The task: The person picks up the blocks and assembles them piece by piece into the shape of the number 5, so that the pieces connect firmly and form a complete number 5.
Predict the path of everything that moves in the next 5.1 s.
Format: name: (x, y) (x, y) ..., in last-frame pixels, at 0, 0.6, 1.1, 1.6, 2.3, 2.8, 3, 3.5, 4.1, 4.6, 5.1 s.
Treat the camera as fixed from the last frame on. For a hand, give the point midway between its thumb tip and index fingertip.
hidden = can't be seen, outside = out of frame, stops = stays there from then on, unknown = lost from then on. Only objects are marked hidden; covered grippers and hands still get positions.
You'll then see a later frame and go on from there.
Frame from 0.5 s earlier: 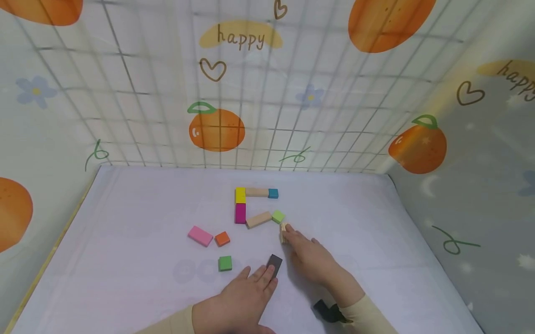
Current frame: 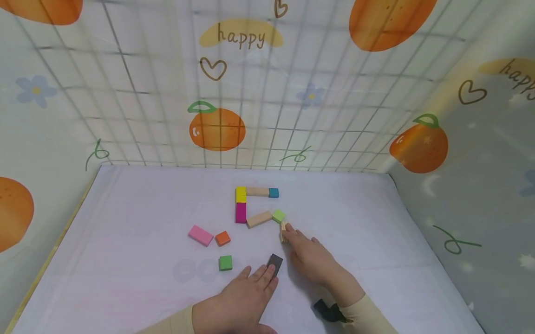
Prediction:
black rectangular block: (274, 267) (274, 266) hidden hidden (276, 265) (282, 261) (283, 259) stops
right hand: (303, 237) (303, 238) (303, 239) (302, 239) (303, 246) (305, 265) (306, 263) (308, 263) (308, 262) (309, 259) (299, 265)

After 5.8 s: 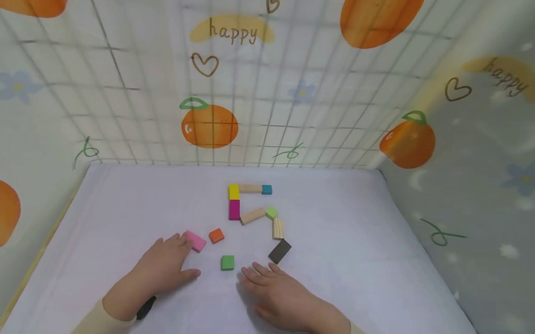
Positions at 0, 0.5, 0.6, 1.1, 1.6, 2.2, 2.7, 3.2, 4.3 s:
pink rectangular block: (194, 241) (199, 269) (203, 273) (234, 279) (255, 278) (259, 271) (260, 270) (261, 268) (264, 265)
green square block: (227, 263) (225, 248) (225, 243) stops
left hand: (215, 255) (222, 286) (226, 292) (252, 299) (271, 294) (277, 286) (281, 298) (282, 300) (285, 301)
right hand: (263, 288) (244, 268) (242, 263) (256, 277) (278, 295) (291, 279) (304, 262) stops

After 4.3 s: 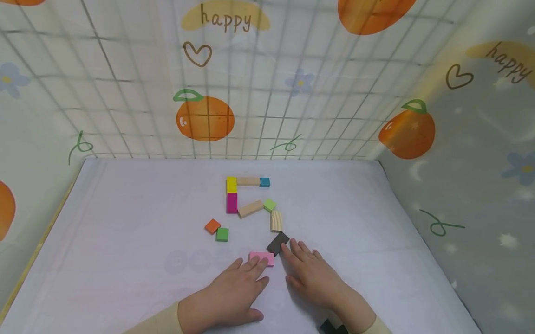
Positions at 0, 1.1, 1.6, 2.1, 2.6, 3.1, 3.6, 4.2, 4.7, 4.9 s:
green square block: (222, 235) (222, 235) (222, 235) (226, 236) (234, 242) (240, 253) (244, 257) (244, 258) (243, 256) (240, 256)
left hand: (283, 293) (284, 295) (265, 263) (254, 263) (260, 262) (265, 273) (271, 278) (261, 271) stops

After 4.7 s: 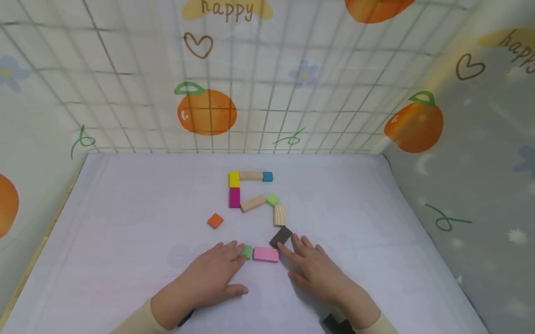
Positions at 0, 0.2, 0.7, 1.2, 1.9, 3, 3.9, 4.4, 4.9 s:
orange square block: (215, 221) (215, 221) (215, 221) (215, 221) (215, 221) (229, 233) (232, 235) (234, 238) hidden
left hand: (265, 269) (267, 269) (268, 271) (269, 272) (243, 233) (255, 245) (256, 247) (258, 252) unknown

